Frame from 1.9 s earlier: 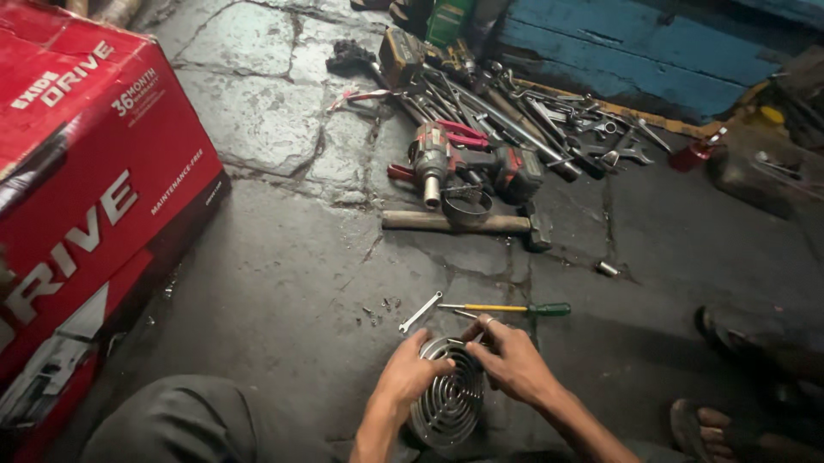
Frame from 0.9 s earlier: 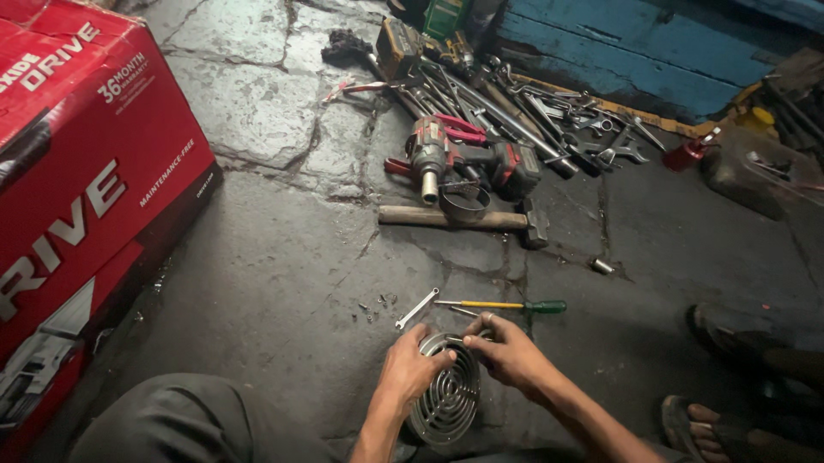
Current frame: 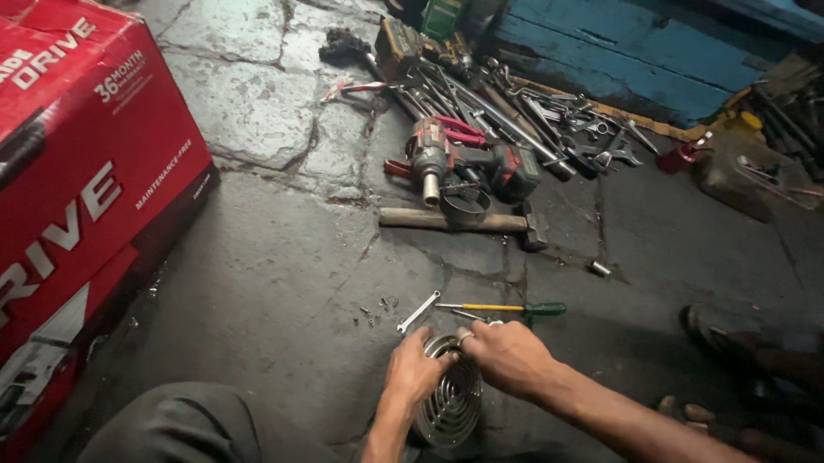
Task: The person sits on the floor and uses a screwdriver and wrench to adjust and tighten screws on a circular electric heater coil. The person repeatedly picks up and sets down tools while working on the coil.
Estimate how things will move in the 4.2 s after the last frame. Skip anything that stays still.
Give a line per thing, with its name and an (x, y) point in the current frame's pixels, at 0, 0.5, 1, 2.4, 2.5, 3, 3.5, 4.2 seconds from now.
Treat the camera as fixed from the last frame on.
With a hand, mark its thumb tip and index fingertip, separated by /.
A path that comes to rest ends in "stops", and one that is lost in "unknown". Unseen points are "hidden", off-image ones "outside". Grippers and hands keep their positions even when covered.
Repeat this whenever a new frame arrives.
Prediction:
left hand: (456, 354)/(428, 328) (456, 356)/(437, 338) (456, 358)/(438, 338) (452, 349)/(447, 343) (437, 333)/(446, 344) (437, 353)/(445, 346) (435, 348)/(439, 342) (383, 316)/(379, 305)
right hand: (468, 356)/(470, 338) (460, 342)/(469, 322) (463, 327)/(473, 319) (465, 328)/(473, 324) (466, 337)/(470, 326) (466, 340)/(474, 337) (463, 344)/(467, 330) (461, 348)/(463, 336)

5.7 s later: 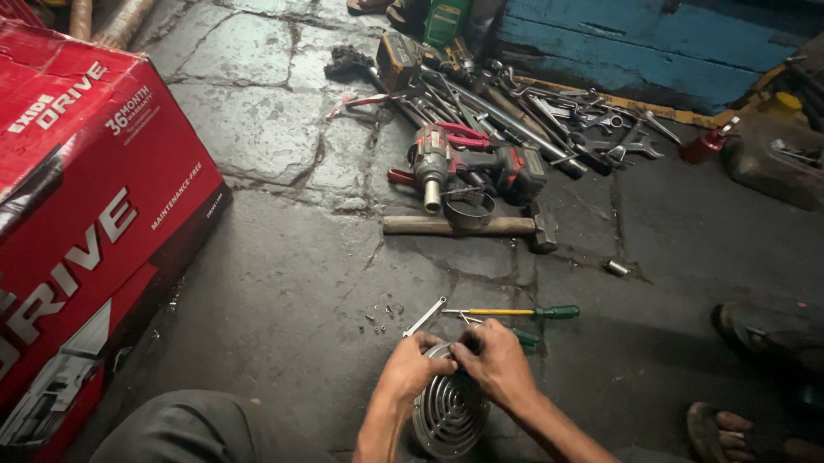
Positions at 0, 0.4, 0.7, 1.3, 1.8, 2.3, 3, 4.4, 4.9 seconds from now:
small green screwdriver: (469, 324) (467, 317) (437, 303) (467, 360) (469, 353) hidden hidden hidden hidden
left hand: (453, 369)/(447, 348) (440, 364)/(424, 350) (447, 378)/(426, 355) (452, 386)/(436, 360) (450, 374)/(433, 363) (451, 376)/(432, 365) (452, 375)/(431, 363) (434, 360)/(434, 355) (434, 364)/(434, 357)
right hand: (455, 348)/(466, 341) (455, 344)/(463, 335) (425, 321)/(429, 312) (469, 368)/(469, 348) (456, 361)/(463, 358) (457, 354)/(467, 361) (451, 356)/(454, 341) (462, 353)/(461, 336) (453, 358)/(454, 337)

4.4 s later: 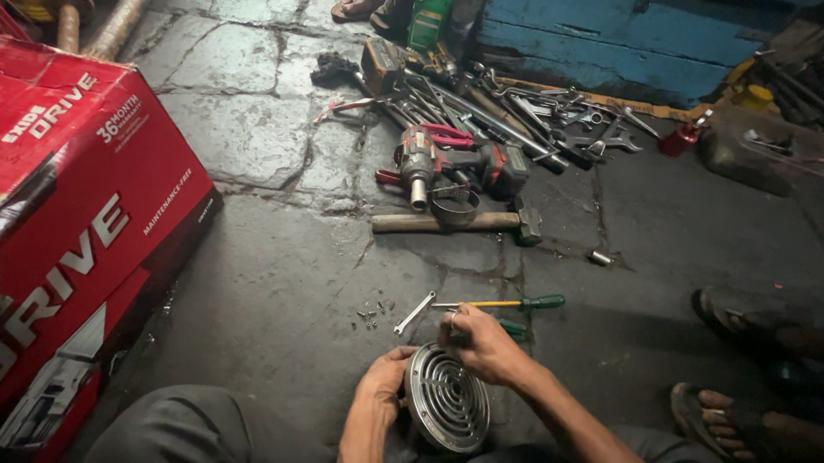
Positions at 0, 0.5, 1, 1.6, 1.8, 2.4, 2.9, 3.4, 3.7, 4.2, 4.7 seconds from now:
left hand: (423, 357)/(423, 352) (423, 361)/(423, 354) (424, 358)/(424, 352) (423, 361)/(423, 352) (422, 361)/(422, 353) (420, 359)/(422, 353) (419, 358)/(421, 354) (411, 352)/(413, 350) (378, 332)/(379, 330) (371, 334)/(371, 324) (429, 344)/(431, 347)
right hand: (448, 347)/(447, 330) (439, 352)/(440, 331) (443, 342)/(447, 333) (445, 331)/(449, 327) (446, 325)/(454, 327) (441, 341)/(443, 329) stops

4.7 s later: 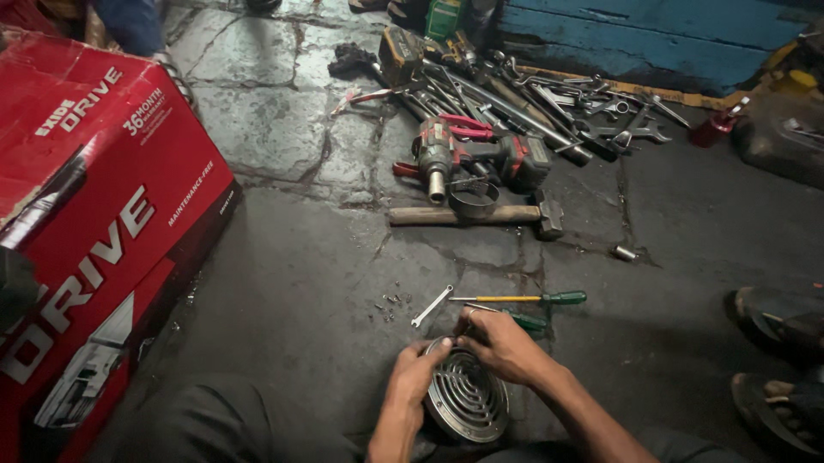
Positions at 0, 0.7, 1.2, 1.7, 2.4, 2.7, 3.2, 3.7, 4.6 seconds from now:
round metal coil grille: (465, 392) (466, 398) (495, 386) (486, 388) (481, 399) (482, 394) (433, 348) (434, 344) (457, 393)
small green screwdriver: hidden (485, 318) hidden hidden (497, 339) (491, 335) (429, 297) (433, 292) (437, 286)
left hand: (448, 342)/(450, 344) (458, 377)/(438, 362) (507, 402)/(482, 359) (498, 399)/(475, 357) (464, 357)/(469, 351) (451, 346)/(460, 344) (403, 320)/(410, 308) (392, 318)/(400, 309) (460, 364)/(437, 337)
right hand: (460, 344)/(464, 329) (501, 339)/(481, 320) (511, 361)/(516, 350) (499, 366)/(504, 355) (493, 361)/(496, 360) (480, 347)/(484, 347) (418, 308)/(423, 303) (422, 308)/(427, 303) (443, 302)/(429, 286)

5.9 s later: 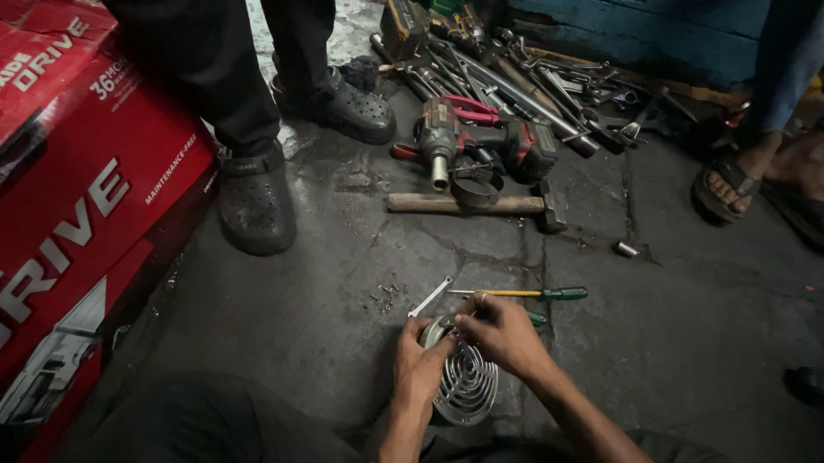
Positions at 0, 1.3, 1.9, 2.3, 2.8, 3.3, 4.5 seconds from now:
round metal coil grille: (462, 373) (462, 378) (471, 328) (464, 360) stops
small green screwdriver: hidden hidden hidden hidden (457, 303) (458, 313) (461, 324)
left hand: (452, 336)/(437, 326) (451, 340)/(436, 328) (458, 301)/(445, 285) (449, 330)/(439, 310) (458, 329)/(441, 316) stops
right hand: (460, 322)/(463, 323) (468, 329)/(467, 326) (459, 301)/(462, 295) (467, 323)/(464, 312) (457, 319)/(465, 318) (456, 323)/(454, 308) (450, 312)/(474, 339)

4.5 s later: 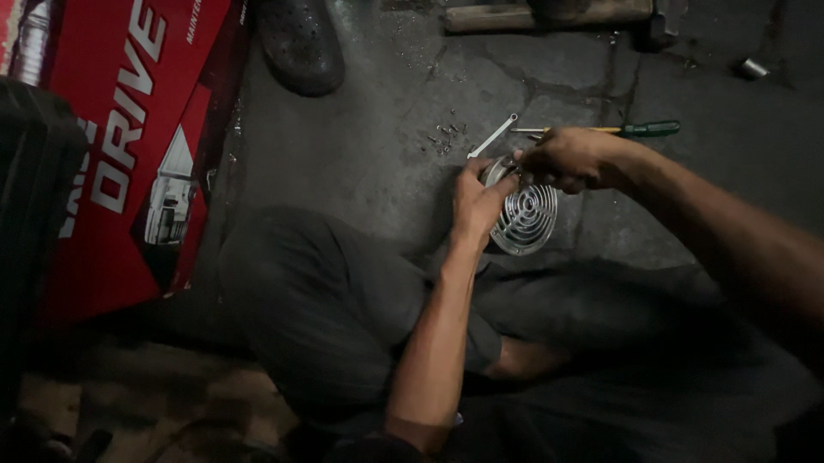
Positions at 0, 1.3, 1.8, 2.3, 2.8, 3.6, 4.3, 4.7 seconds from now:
round metal coil grille: (521, 208) (520, 211) (524, 202) (510, 195) (517, 207) (521, 217) stops
small green screwdriver: (524, 163) (589, 117) stops
long screwdriver with yellow shaft and green handle: hidden hidden hidden hidden hidden (660, 176) (588, 236) (590, 231)
left hand: (518, 173)/(500, 157) (515, 184)/(500, 174) (535, 188)/(521, 177) (523, 188)/(515, 173) (527, 186)/(515, 173) (525, 194)/(511, 181) (533, 185)/(511, 174) (532, 179)/(509, 170)
right hand: (512, 152)/(535, 182) (604, 49)/(615, 34) (460, 165)/(469, 161) (445, 189)/(449, 187) (455, 203)/(455, 201) (640, 199)/(618, 198) (611, 265)/(623, 235) (618, 261)/(625, 237)

